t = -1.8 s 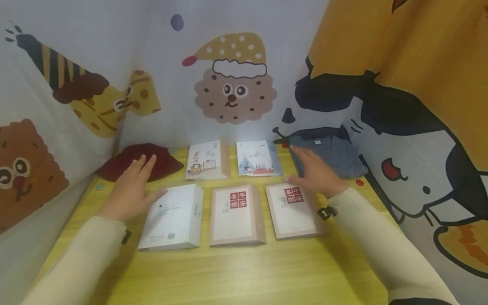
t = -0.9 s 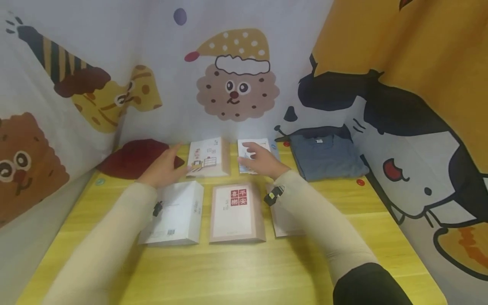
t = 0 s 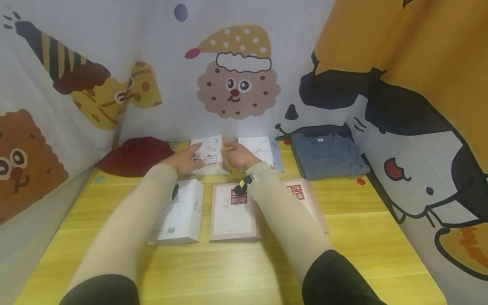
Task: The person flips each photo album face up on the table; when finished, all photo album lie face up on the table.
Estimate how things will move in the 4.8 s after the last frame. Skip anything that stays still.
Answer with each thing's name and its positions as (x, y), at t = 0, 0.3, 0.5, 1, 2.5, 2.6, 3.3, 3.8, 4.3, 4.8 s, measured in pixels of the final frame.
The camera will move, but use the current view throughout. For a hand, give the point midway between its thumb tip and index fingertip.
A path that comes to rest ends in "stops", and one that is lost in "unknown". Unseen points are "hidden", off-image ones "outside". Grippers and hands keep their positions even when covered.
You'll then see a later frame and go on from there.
white photo album with cartoon illustration and peach spine: (210, 156) (209, 155) (210, 156) (211, 155) (212, 151) (213, 150) (215, 148) (211, 146) stops
left hand: (203, 151) (203, 154) (204, 154) (206, 153) (210, 150) (212, 149) (215, 140) (212, 136) (211, 138) (205, 142)
right hand: (224, 146) (223, 151) (224, 149) (224, 148) (224, 145) (224, 144) (224, 137) (216, 137) (211, 143) (212, 152)

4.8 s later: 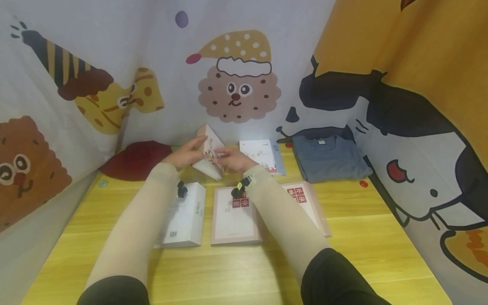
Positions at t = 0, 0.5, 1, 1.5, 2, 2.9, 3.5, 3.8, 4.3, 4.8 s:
left hand: (207, 145) (201, 151) (199, 154) (195, 161) (194, 160) (225, 153) (249, 154) (255, 160) (257, 159) (263, 152)
right hand: (214, 155) (218, 158) (220, 161) (221, 164) (221, 160) (264, 144) (284, 150) (284, 154) (282, 153) (276, 147)

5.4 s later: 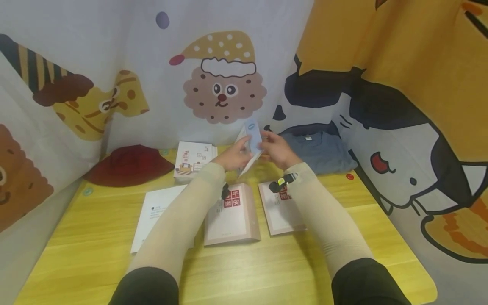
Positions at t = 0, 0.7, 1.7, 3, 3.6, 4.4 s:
white photo album with blue illustration and blue spine: (249, 147) (244, 146) (252, 158) stops
left hand: (253, 143) (246, 135) (244, 159) (240, 161) (235, 157) (212, 160)
right hand: (259, 137) (250, 146) (263, 161) (263, 161) (260, 156) (231, 166)

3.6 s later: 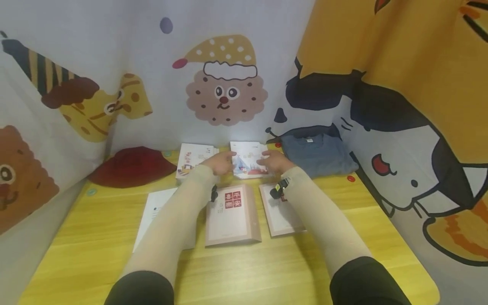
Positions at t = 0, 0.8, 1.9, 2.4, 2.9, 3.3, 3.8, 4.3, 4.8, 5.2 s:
plain white photo album with black lettering: (162, 218) (162, 218) (162, 218) (162, 218) (170, 216) (171, 216) (171, 214) (173, 210) (173, 208) (167, 205)
left hand: (237, 158) (214, 161) (172, 187) (162, 199) (167, 206) (168, 208) (169, 208) (169, 204) (169, 197) (167, 196)
right hand: (261, 157) (232, 167) (193, 205) (187, 211) (188, 209) (189, 209) (188, 206) (187, 203) (182, 199) (178, 200)

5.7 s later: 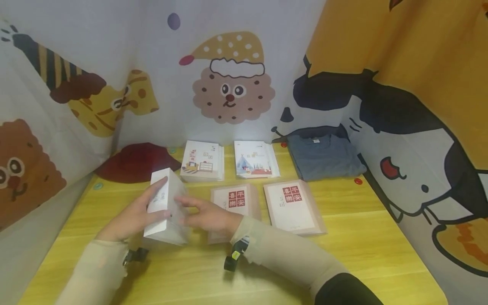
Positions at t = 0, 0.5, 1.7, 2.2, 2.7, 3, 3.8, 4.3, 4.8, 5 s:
left hand: (167, 194) (157, 200) (154, 203) (168, 187) (205, 197) (221, 203) (230, 210) (232, 211) (232, 209) (235, 206)
right hand: (176, 209) (179, 209) (186, 202) (205, 194) (241, 189) (253, 194) (253, 201) (251, 200) (251, 194) (248, 192)

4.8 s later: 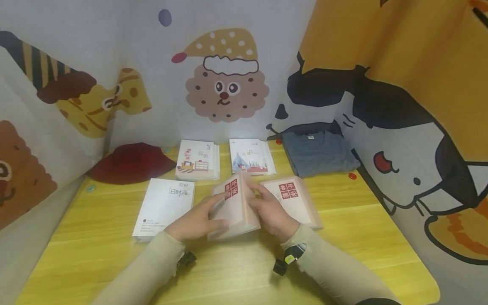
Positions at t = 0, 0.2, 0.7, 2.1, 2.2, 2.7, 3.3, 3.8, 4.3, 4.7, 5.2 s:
left hand: (229, 207) (232, 204) (231, 194) (218, 197) (217, 198) (215, 202) (216, 199) (236, 193) (266, 203) (283, 207) (286, 203)
right hand: (247, 192) (245, 190) (245, 186) (239, 205) (239, 206) (239, 205) (243, 202) (270, 185) (297, 177) (309, 182) (308, 186)

